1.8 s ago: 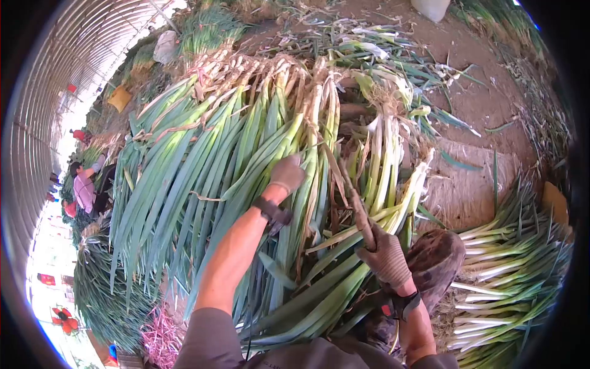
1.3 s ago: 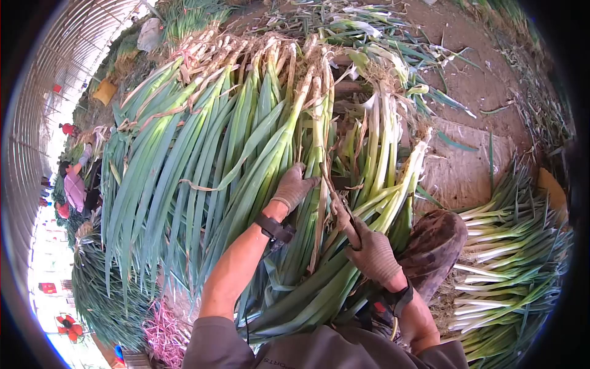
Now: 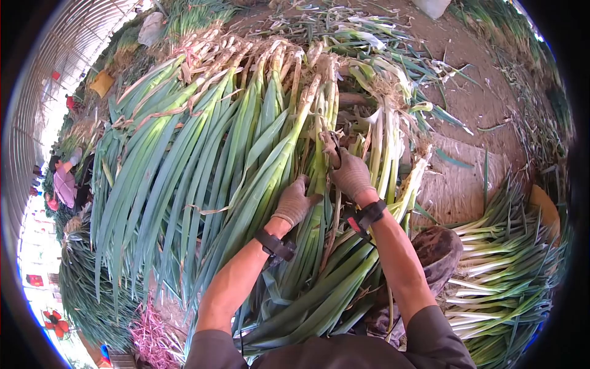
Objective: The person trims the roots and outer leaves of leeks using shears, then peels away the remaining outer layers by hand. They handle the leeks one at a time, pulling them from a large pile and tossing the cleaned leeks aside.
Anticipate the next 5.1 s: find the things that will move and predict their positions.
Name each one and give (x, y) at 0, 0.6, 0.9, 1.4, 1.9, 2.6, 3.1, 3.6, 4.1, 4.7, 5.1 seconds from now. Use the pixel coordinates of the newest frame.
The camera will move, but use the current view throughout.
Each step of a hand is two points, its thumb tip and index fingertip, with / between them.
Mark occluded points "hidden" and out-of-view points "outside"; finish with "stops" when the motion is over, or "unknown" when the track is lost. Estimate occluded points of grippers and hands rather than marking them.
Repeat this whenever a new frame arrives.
metal shears: (332, 150) (341, 154) (349, 184) (358, 195) (350, 198) (315, 211) (324, 171) (331, 139) (345, 137) (379, 207) (362, 199)
long green leek: (318, 189) (321, 226) (321, 240) (328, 247) (314, 241) (314, 241) (314, 241) (314, 241) (314, 241) (342, 223) (346, 223)
long green leek: (278, 166) (278, 166) (278, 166) (278, 166) (278, 166) (274, 182) (279, 175) (283, 170) (304, 189) (329, 229) (363, 220)
long green leek: (267, 161) (267, 161) (267, 161) (267, 161) (267, 161) (263, 175) (270, 171) (274, 167) (284, 174) stops
left hand: (320, 197)/(309, 182) (327, 227)/(318, 212) (329, 241)/(321, 224) (332, 243)/(323, 226) (317, 230)/(310, 215) (290, 181)/(279, 166) (291, 181)/(280, 165) (294, 183)/(284, 167) (312, 199)/(301, 180) (346, 228)/(336, 206) (322, 208)/(318, 198)
right hand: (334, 165)/(341, 158) (344, 168)/(351, 160) (354, 207)/(361, 193) (354, 219)/(363, 201) (349, 227)/(356, 207) (315, 245)/(324, 219) (322, 201)/(331, 187) (331, 164)/(337, 158) (344, 161)/(349, 153) (374, 244)/(380, 216) (360, 233)/(366, 209)

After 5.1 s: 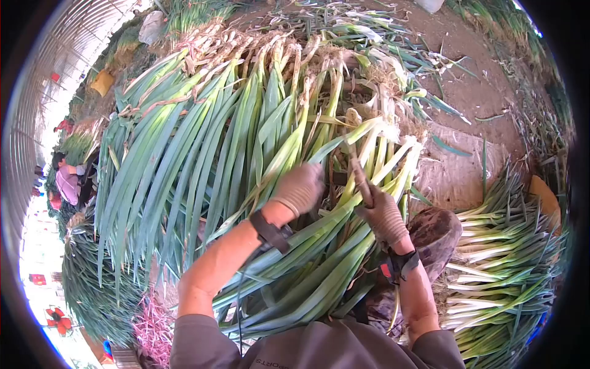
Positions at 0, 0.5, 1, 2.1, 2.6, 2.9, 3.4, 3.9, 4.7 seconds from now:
metal shears: (359, 175) (323, 177) (322, 141) (357, 150) (351, 176) (345, 173) (346, 171) (348, 173) (349, 118)
long green leek: (285, 155) (284, 150) (291, 142) (302, 147) (328, 192) (324, 172) stops
left hand: (320, 184)/(316, 176) (292, 151)/(291, 151) (299, 141)/(298, 143) (313, 161)/(304, 152) (323, 197)/(322, 193) (306, 148)/(308, 148) (327, 154)/(313, 148) (328, 161)/(317, 155) (330, 165)/(324, 158)
right hand: (358, 208)/(363, 186) (331, 204)/(335, 185) (329, 159)/(332, 155) (355, 176)/(360, 159) (358, 204)/(360, 184) (356, 199)/(358, 184) (351, 202)/(356, 182) (354, 203)/(359, 184) (352, 129)/(358, 128)

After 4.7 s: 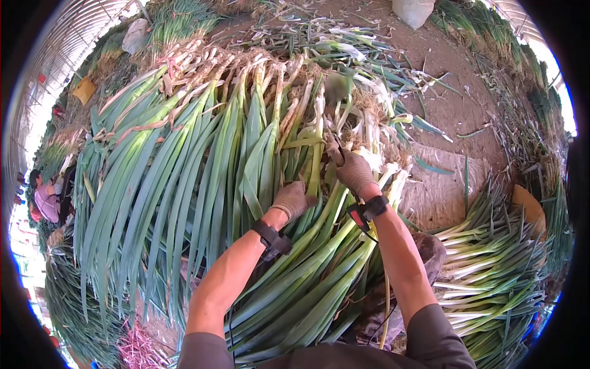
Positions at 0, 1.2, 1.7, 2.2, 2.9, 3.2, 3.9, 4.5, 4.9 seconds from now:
metal shears: (334, 149) (356, 176) (329, 208) (336, 206) (342, 194) (343, 178) (341, 153) (344, 149) (347, 161)
long green leek: (312, 189) (348, 219) (344, 213) (344, 213) hidden hidden hidden hidden hidden
long green leek: hidden (299, 183) (298, 187) (304, 175) (314, 180) (314, 180) (313, 183) (307, 198) (283, 205)
left hand: (314, 199)/(307, 190) (354, 237)/(341, 229) (304, 189)/(299, 183) (310, 183)/(298, 173) (321, 193)/(303, 177) (320, 194)/(303, 178) (318, 200)/(302, 185) (307, 217)/(295, 198) (290, 218)/(273, 199)
right hand: (337, 161)/(343, 159) (360, 196)/(361, 179) (343, 229)/(345, 213) (347, 228)/(351, 212) (347, 215)/(354, 204) (347, 197)/(354, 189) (344, 167)/(350, 167) (345, 160)/(353, 155) (347, 177)/(352, 167)

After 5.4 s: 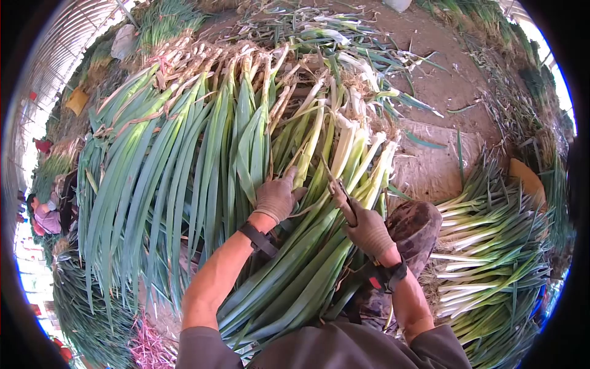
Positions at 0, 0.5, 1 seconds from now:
metal shears: (340, 196) (349, 184) (329, 197)
long green leek: (295, 184) (322, 197) (321, 197)
left hand: (305, 190)/(294, 169) (325, 204)/(317, 182) (279, 156)/(280, 154)
right hand: (346, 226)/(351, 203) (351, 214)/(356, 191) (337, 230)/(335, 203)

